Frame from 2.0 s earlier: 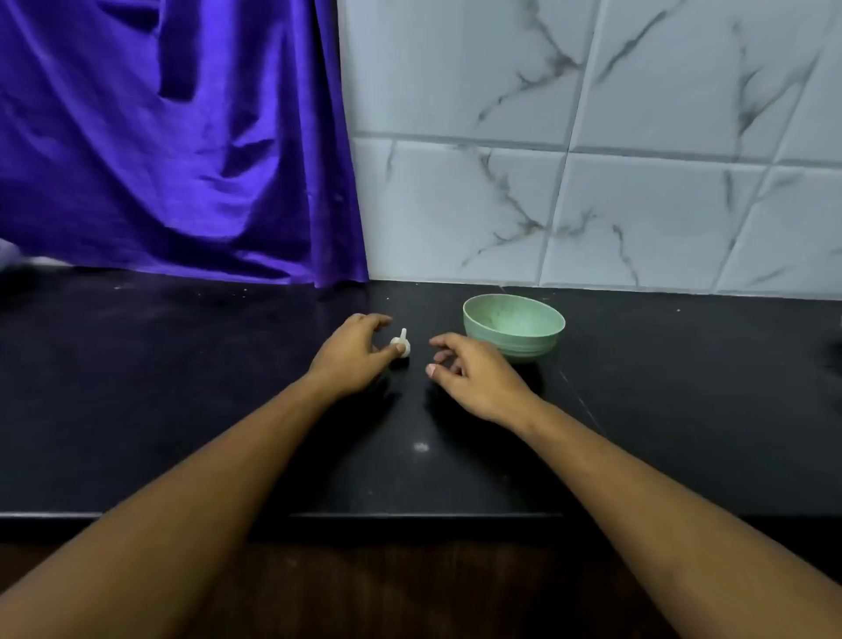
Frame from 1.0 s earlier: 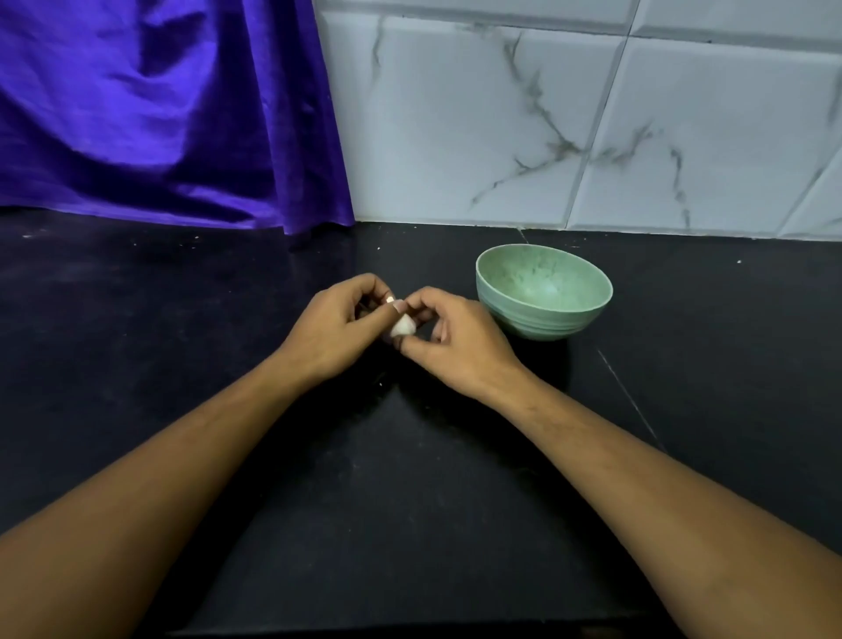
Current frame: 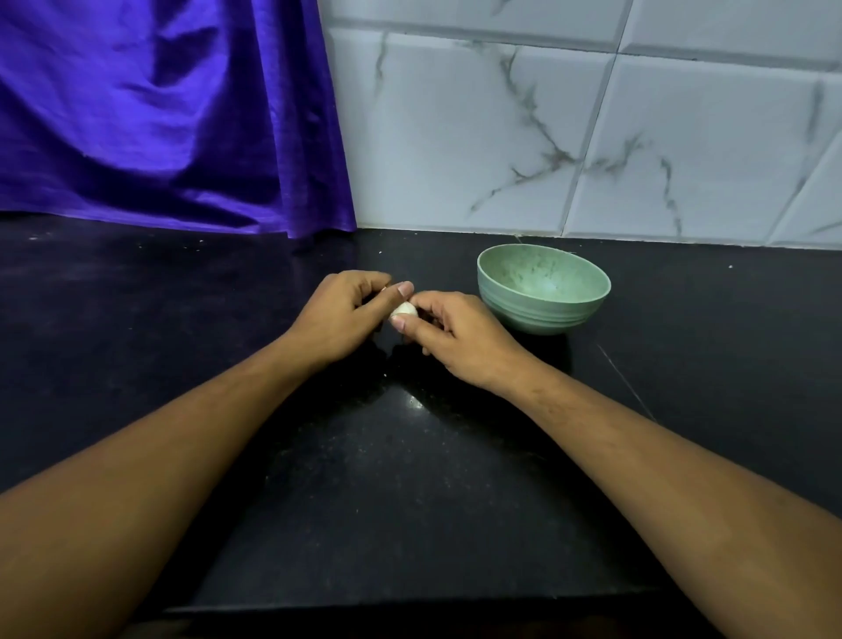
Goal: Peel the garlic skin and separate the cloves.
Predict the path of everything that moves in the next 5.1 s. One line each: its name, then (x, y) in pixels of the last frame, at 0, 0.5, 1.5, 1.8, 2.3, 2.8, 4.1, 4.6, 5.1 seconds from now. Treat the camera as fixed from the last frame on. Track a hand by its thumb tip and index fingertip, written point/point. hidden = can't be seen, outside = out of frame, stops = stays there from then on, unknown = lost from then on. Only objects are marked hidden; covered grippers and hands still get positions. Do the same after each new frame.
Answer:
white garlic bulb: (404, 312) (405, 296) (411, 296) (415, 302) (424, 301) (419, 309) (411, 327) (415, 323) (411, 312)
left hand: (408, 283)/(391, 320) (404, 268)/(389, 308) (400, 290)/(394, 290) (399, 294)/(401, 290) (405, 298)/(397, 299) (403, 307)/(400, 299) (393, 304)/(393, 306) (387, 299)/(399, 285) (419, 332)/(419, 304)
right hand: (392, 316)/(408, 334) (395, 304)/(396, 316) (420, 285)/(407, 283) (426, 287)/(410, 291) (409, 315)/(411, 298) (406, 313)/(410, 303) (437, 324)/(427, 315) (421, 338)/(415, 310) (425, 315)/(426, 311)

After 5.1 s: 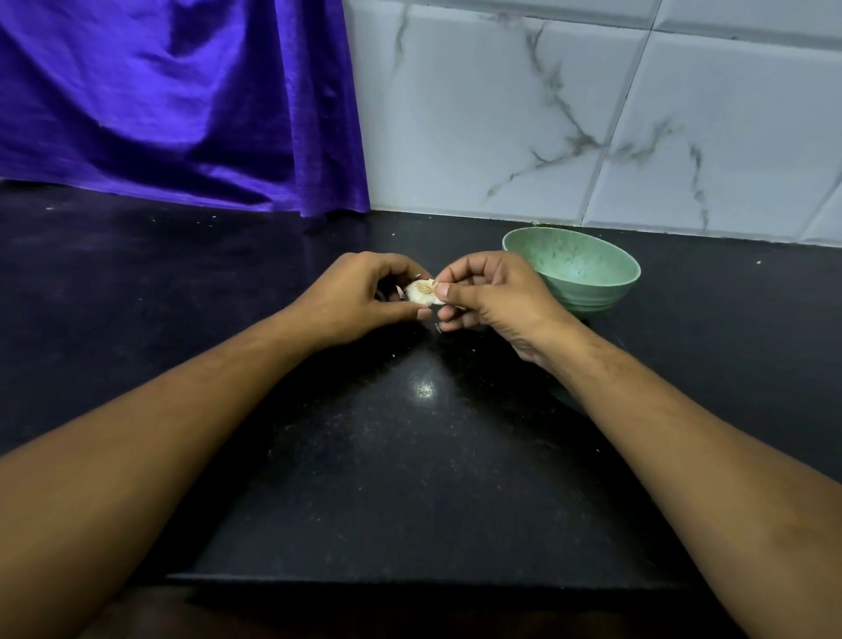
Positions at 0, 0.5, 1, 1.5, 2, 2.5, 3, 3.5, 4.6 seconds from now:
white garlic bulb: (422, 292) (428, 296) (407, 275) (399, 276) (416, 271) (413, 279) (398, 265) (407, 273) (412, 271)
papery garlic skin: (448, 306) (441, 311) (442, 301) (450, 342) stops
left hand: (429, 314)/(431, 285) (431, 305)/(429, 285) (416, 296)/(422, 269) (407, 302)/(405, 270) (411, 256)/(426, 269) (422, 252)/(430, 274) (397, 224)/(409, 261) (417, 237)/(412, 267) (421, 238)/(417, 269)
right hand: (437, 296)/(438, 293) (446, 302)/(445, 301) (463, 290)/(434, 289) (437, 275)/(442, 275) (417, 290)/(432, 292) (422, 282)/(426, 298) (429, 279)/(430, 299) (427, 279)/(424, 277) (419, 288)/(430, 272)

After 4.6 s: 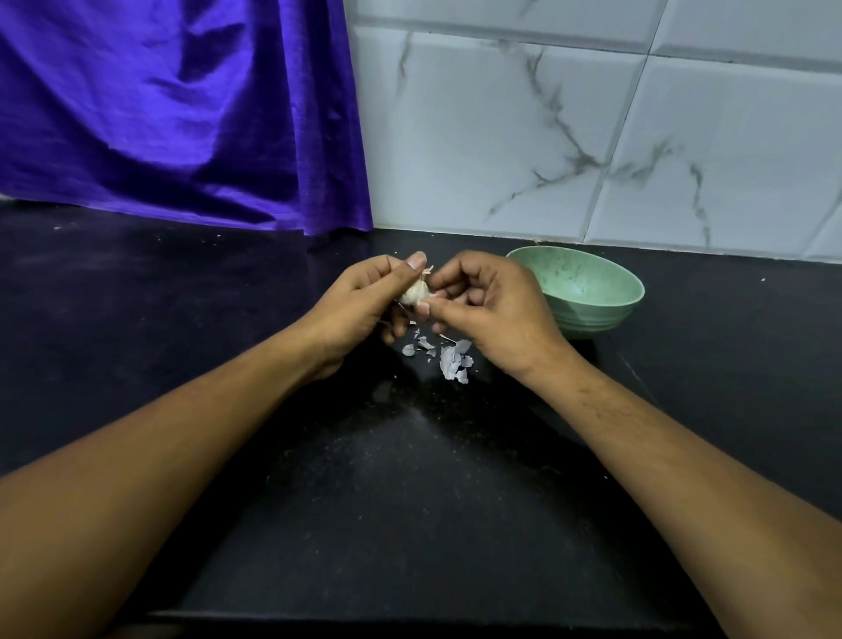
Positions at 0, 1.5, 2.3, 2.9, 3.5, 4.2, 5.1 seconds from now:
white garlic bulb: (414, 291) (428, 306) (438, 279) (448, 290) (445, 298) (445, 301) (444, 309)
left hand: (424, 259)/(420, 289) (437, 281)/(442, 288) (427, 275)/(422, 276) (428, 295)/(428, 288) (434, 297)/(430, 300) (446, 301)/(434, 295) (445, 307)/(448, 296)
right hand: (422, 308)/(433, 292) (412, 323)/(431, 300) (438, 289)/(443, 271) (437, 308)/(438, 276) (438, 315)/(437, 285) (442, 324)/(452, 300) (456, 307)/(457, 308)

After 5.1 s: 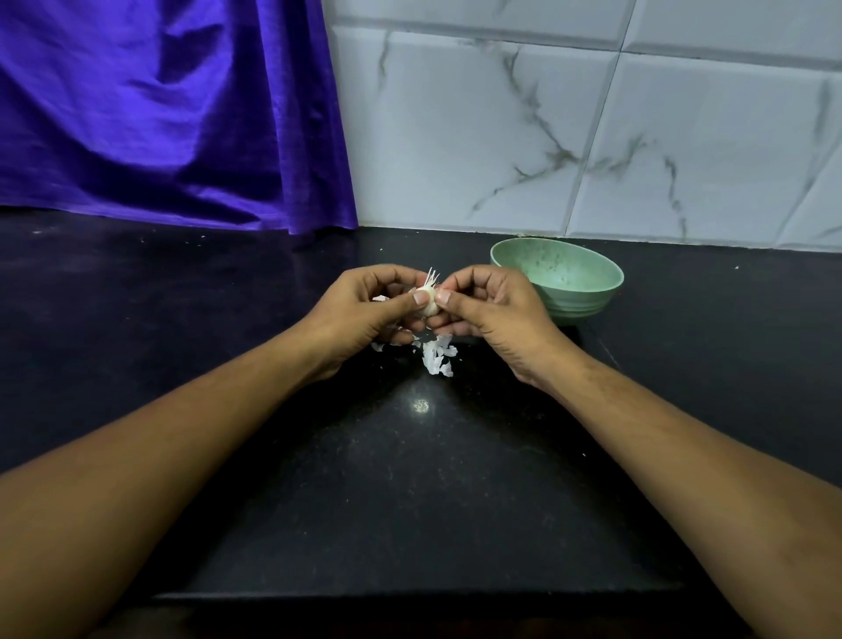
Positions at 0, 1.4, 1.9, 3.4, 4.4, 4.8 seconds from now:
white garlic bulb: (428, 300) (430, 311) (426, 309) (439, 286) (430, 307) (426, 298)
left hand: (428, 298)/(431, 288) (432, 301)/(416, 297) (429, 293)/(416, 298) (430, 282)/(429, 294) (436, 285)/(420, 296) (421, 276)/(420, 292)
right hand: (439, 299)/(440, 299) (420, 326)/(424, 301) (426, 318)/(430, 299) (441, 284)/(426, 283) (426, 322)/(428, 295) (424, 310)/(422, 290)

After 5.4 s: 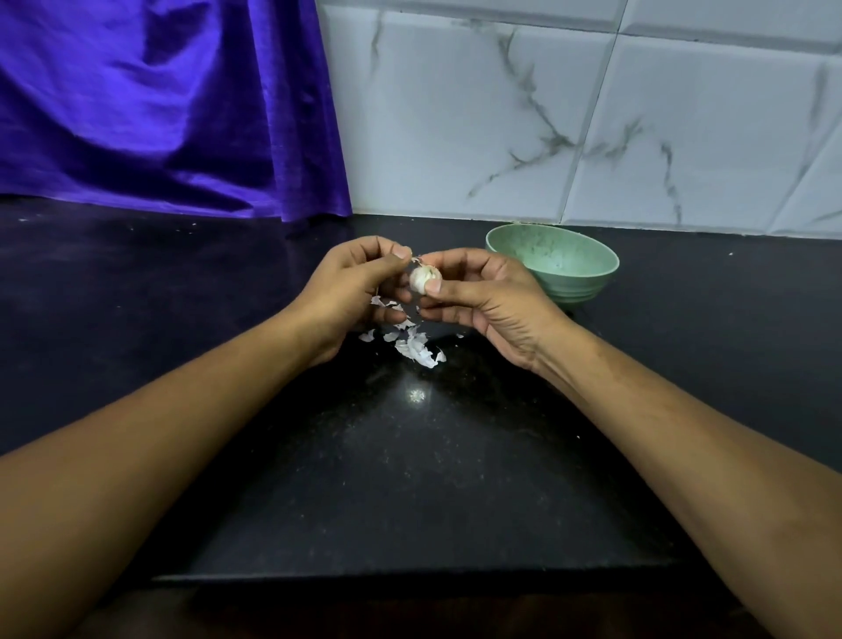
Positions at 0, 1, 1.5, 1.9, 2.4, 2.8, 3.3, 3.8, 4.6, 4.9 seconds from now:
white garlic bulb: (425, 279) (433, 287) (427, 290) (428, 297) (423, 282) (421, 276) (409, 257) stops
papery garlic skin: (417, 348) (417, 348) (417, 348) (417, 348) (417, 348) (417, 348) (394, 360) (438, 342) stops
small garlic clove: hidden hidden hidden hidden (441, 293) (445, 311) (450, 334) (455, 357) stops
left hand: (410, 259)/(410, 266) (422, 301)/(423, 271) (437, 306)/(425, 288) (436, 312)/(424, 299) (432, 291)/(420, 279) (431, 288)/(419, 275) (413, 265)/(402, 259) (414, 266)/(403, 260) (412, 261)/(401, 254) (412, 261)/(402, 253)
right hand: (428, 292)/(422, 269) (436, 292)/(436, 275) (435, 300)/(430, 284) (441, 304)/(427, 291) (439, 290)/(427, 271) (433, 288)/(434, 285) (407, 355)/(390, 340) (445, 338)/(444, 344) (426, 298)/(436, 327) (431, 287)/(435, 306)

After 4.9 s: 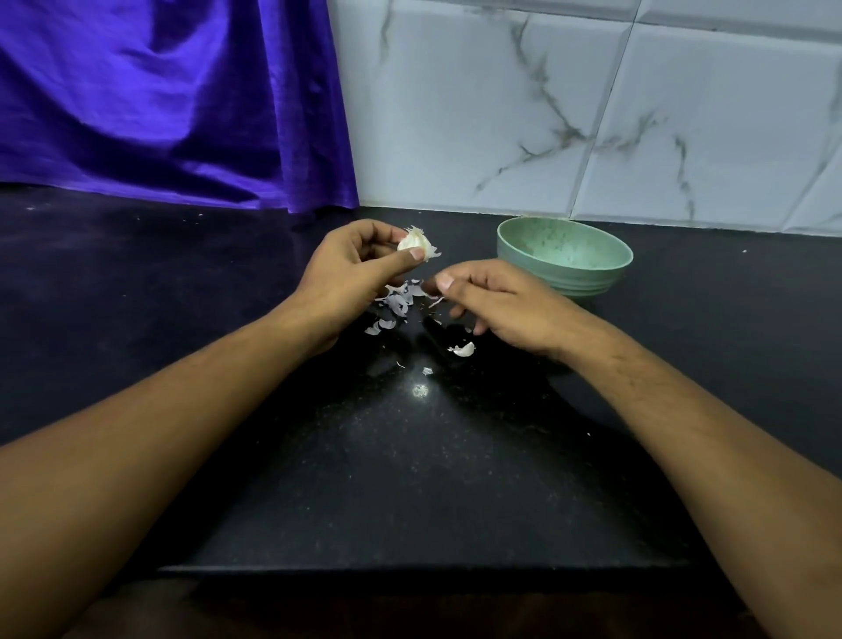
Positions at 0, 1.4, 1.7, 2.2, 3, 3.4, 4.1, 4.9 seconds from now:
white garlic bulb: (416, 246) (437, 273) (437, 281) (436, 281) (441, 276) (442, 274) (439, 280) (438, 290)
garlic clove with thin tip: hidden hidden hidden (455, 312) (448, 348) stops
left hand: (420, 253)/(410, 246) (441, 285)/(436, 273) (435, 296)/(435, 275) (441, 298)/(435, 275) (447, 285)/(448, 277) (440, 280)/(447, 266) (438, 244)/(434, 291) (441, 247)/(442, 294)
right hand: (439, 280)/(443, 300) (453, 304)/(446, 281) (444, 308)/(448, 283) (439, 287)/(445, 281) (447, 279)/(447, 289) (447, 278)/(447, 289) (437, 275)/(436, 280) (438, 291)/(443, 292)

